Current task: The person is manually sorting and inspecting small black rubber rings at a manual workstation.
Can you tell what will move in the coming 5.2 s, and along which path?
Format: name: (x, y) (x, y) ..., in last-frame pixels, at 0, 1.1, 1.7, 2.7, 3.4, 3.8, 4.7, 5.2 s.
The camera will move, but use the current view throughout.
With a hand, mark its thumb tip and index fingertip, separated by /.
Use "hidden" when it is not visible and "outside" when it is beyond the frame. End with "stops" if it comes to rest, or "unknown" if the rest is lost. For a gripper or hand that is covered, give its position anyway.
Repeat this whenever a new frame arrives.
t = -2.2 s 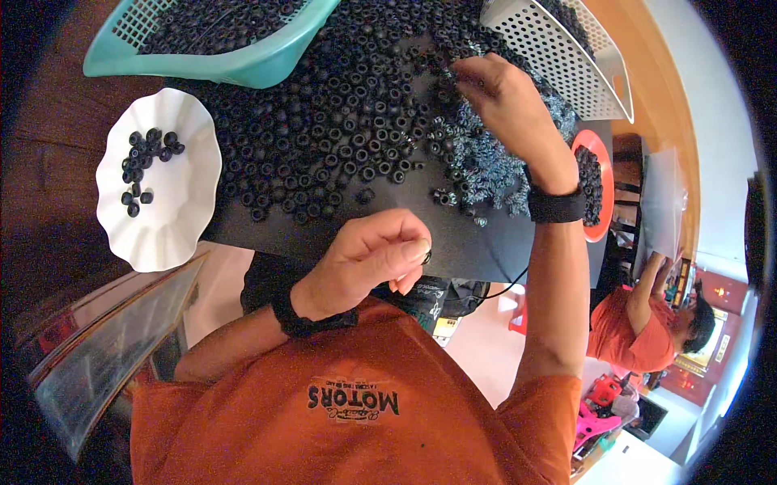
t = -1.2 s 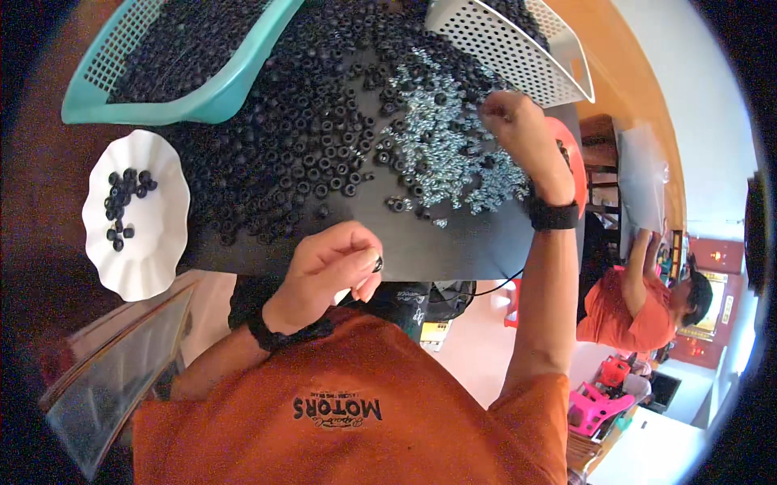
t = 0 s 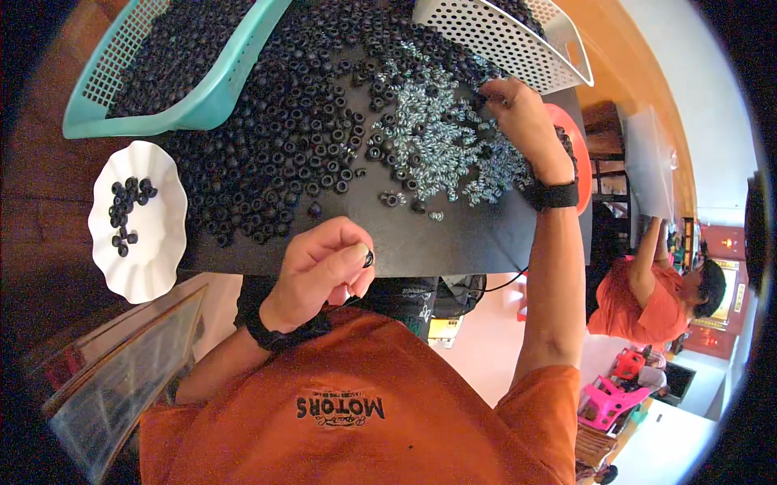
black ring housing: (368, 258) (369, 237) (375, 262) hidden (359, 239) (360, 239) (372, 248) (380, 256)
left hand: (357, 251)/(363, 260) (356, 236)/(369, 234) (360, 260)/(374, 257) (372, 249)/(380, 251) (350, 231)/(363, 236) (344, 229)/(359, 234) (359, 236)/(372, 244) (367, 248)/(383, 255)
right hand: (496, 105)/(487, 89) (437, 206)/(424, 171) (378, 275)/(367, 231) (375, 55)/(368, 47) (375, 61)/(367, 50) (380, 137)/(391, 127) (396, 263)/(403, 244) (398, 277)/(395, 254)

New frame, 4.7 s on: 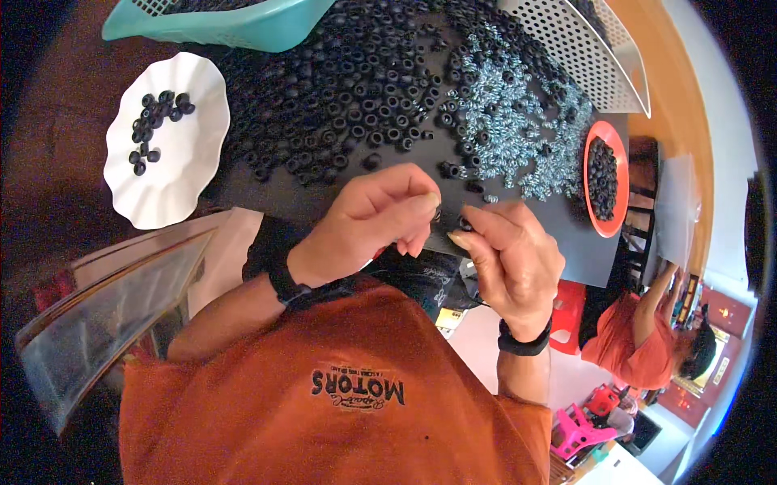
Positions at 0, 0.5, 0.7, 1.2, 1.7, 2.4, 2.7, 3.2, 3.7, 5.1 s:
black ring housing: (436, 213) (445, 223) (445, 225) (449, 230) (444, 236) hidden hidden hidden (435, 226) (429, 230)
small black plunger insert: (465, 223) (453, 230) (451, 233) (451, 236) (447, 245) hidden hidden hidden hidden hidden
left hand: (426, 197)/(435, 209) (436, 211)/(446, 223) (437, 212)/(446, 224) (441, 217)/(440, 233) (438, 223)/(438, 238) (438, 245)/(441, 250) (438, 238)/(440, 252) (433, 220)/(426, 246) (429, 200)/(428, 233) (418, 203)/(415, 237)
right hand: (456, 235)/(472, 216) (456, 251)/(464, 224) (455, 253)/(463, 227) (445, 254)/(462, 232) (436, 262)/(457, 244) (425, 275)/(423, 217) (423, 266)/(421, 224) (420, 249)/(412, 218) (433, 254)/(458, 229) (413, 246)/(448, 238)

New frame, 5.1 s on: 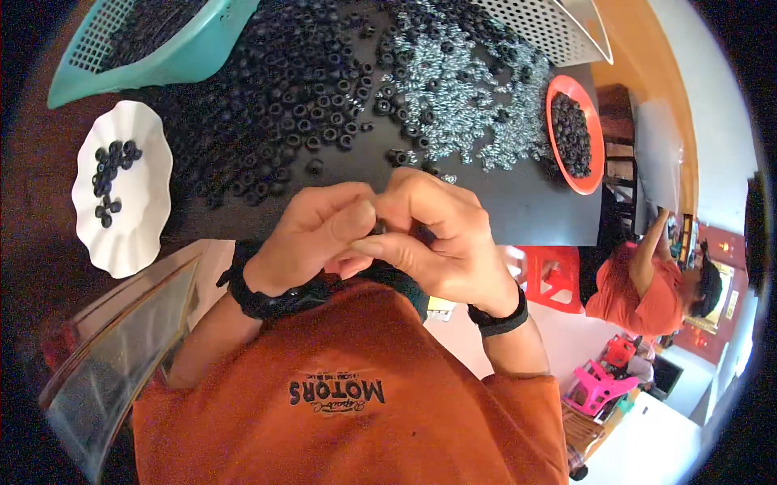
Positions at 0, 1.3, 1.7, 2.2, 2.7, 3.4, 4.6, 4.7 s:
black ring housing: (379, 227) (387, 225) (379, 224) (374, 223) (381, 224) (384, 216) (397, 216) (399, 217)
left hand: (362, 201)/(370, 235) (378, 200)/(389, 231) (367, 196)/(368, 233) (358, 191)/(383, 226) (369, 195)/(377, 236) (361, 198)/(386, 207) (387, 191)/(380, 223) (391, 191)/(381, 224)
right hand: (363, 247)/(398, 232) (379, 243)/(383, 209) (361, 239)/(384, 228) (365, 246)/(379, 216) (362, 238)/(385, 227) (382, 238)/(383, 189) (393, 232)/(394, 189) (393, 234)/(394, 191)

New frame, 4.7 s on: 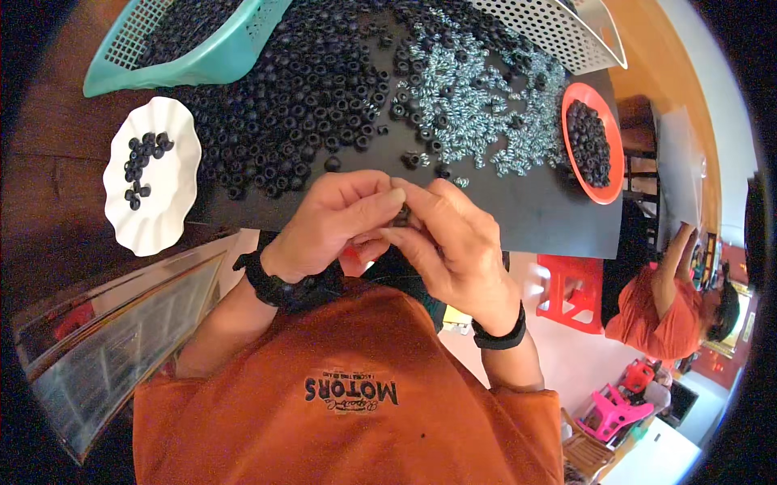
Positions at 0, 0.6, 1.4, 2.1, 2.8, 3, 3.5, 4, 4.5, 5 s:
black ring housing: (402, 213) (443, 227) (540, 202) hidden hidden hidden hidden hidden hidden hidden
left hand: (395, 189)/(386, 221) (386, 180)/(389, 217) (386, 190)/(387, 220) (385, 188)/(386, 217) (412, 231)/(400, 240) (417, 241)/(408, 243) (415, 249)/(403, 252) (413, 242)/(407, 244) (349, 148)/(380, 158) (355, 156)/(381, 167)
right hand: (397, 230)/(396, 188) (427, 236)/(443, 221) (528, 216)/(534, 198) (609, 164)/(605, 159) (499, 119)/(487, 88) (424, 44)/(413, 26) (407, 30)/(403, 21) (394, 56)/(386, 41) (391, 187)/(383, 151) (389, 191)/(383, 158)

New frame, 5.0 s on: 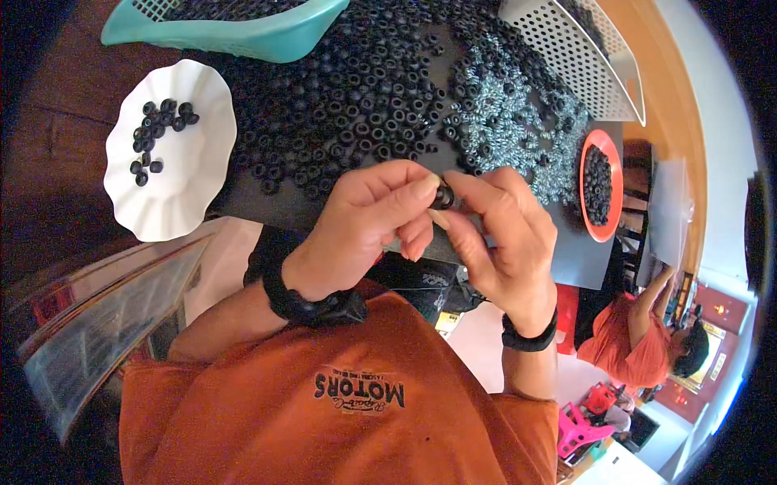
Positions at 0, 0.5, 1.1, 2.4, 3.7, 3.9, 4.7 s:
black ring housing: (443, 196) (433, 198) (423, 195) (424, 200) (411, 196) (422, 195) (411, 199)
small black plunger insert: hidden hidden hidden (461, 211) (440, 187) stops
left hand: (426, 177)/(442, 190) (415, 180)/(438, 191) (411, 185)/(427, 191) (411, 186)/(431, 192) (396, 185)/(418, 190) (404, 182)/(426, 188) (397, 183)/(417, 195)
right hand: (450, 216)/(456, 185) (442, 215)/(441, 186) (482, 77)/(479, 63) (466, 222)/(466, 213) (511, 130)/(499, 106) (518, 137)/(510, 117) (524, 177)/(518, 159)

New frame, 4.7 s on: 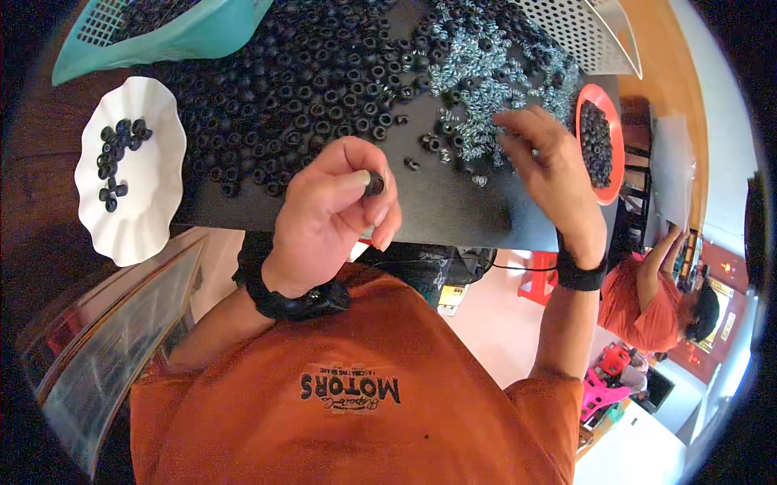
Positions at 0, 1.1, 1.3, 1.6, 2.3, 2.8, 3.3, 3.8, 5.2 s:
black ring housing: (373, 183) (390, 182) (393, 179) (410, 192) (395, 184) (351, 175) (373, 176) (400, 183) (402, 192)
small black plunger insert: (412, 162) (412, 162) (412, 162) (410, 163) (407, 165) (404, 167) (431, 179) (446, 203) (426, 212)
small metal spring: hidden hidden (440, 156) (425, 199) (383, 185) (354, 176) (375, 176) (402, 184) (403, 195)
left hand: (351, 167)/(382, 176) (371, 166)/(395, 174) (373, 162)/(400, 166) (389, 173)/(415, 178) (379, 171)/(409, 168) (320, 165)/(355, 160) (346, 161)/(378, 160) (380, 167)/(405, 171) (384, 179)/(409, 184)
right hand: (513, 141)/(504, 122) (481, 123)/(479, 110) (470, 166)/(473, 154) (453, 198)/(454, 187) (397, 179)/(420, 175) (429, 180)/(429, 162) (446, 190)/(439, 171) (453, 213)/(453, 197) (430, 221)/(438, 194)

